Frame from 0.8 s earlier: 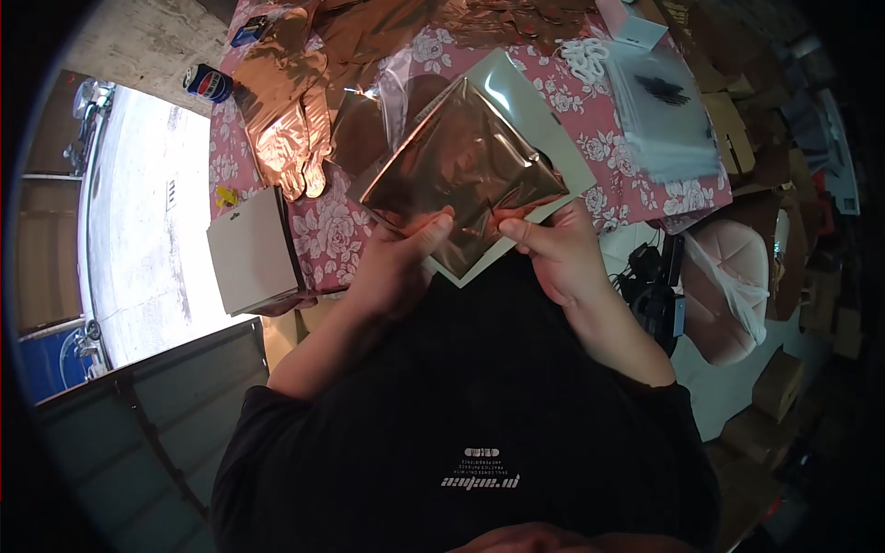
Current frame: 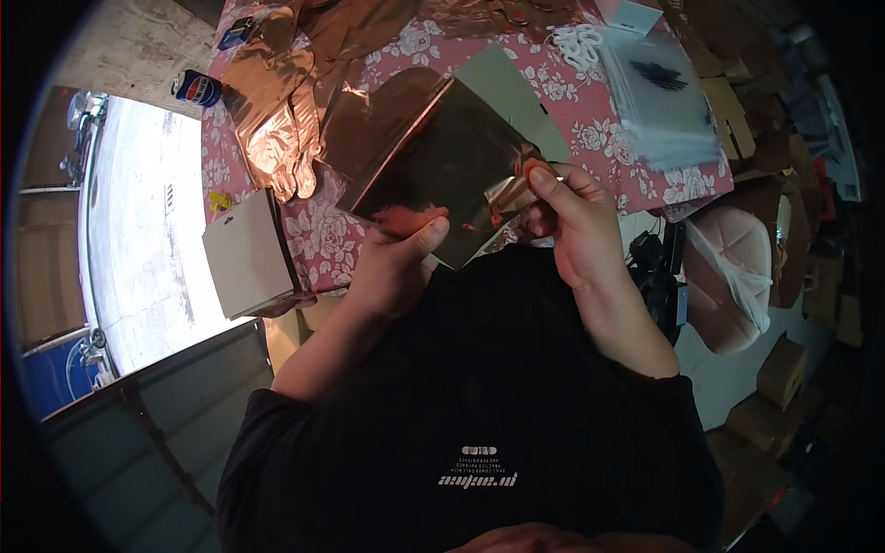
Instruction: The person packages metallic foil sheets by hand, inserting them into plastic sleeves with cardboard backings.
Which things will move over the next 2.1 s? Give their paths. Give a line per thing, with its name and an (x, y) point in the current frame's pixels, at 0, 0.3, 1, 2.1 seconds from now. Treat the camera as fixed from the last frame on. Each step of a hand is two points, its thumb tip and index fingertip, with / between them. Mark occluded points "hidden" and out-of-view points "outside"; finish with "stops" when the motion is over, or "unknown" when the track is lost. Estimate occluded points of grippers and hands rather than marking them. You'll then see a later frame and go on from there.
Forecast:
folded copper foil sheet: (442, 169) (450, 176) (463, 185) (462, 155)
pale cardboard backing card: (481, 145) (478, 151) (490, 173) (483, 146)
left hand: (435, 221)/(440, 210) (438, 224)/(443, 217) (437, 235)/(442, 214) (435, 199)/(453, 179)
right hand: (534, 174)/(525, 173) (548, 167)/(535, 171) (553, 200)/(571, 148) (506, 218)/(520, 186)

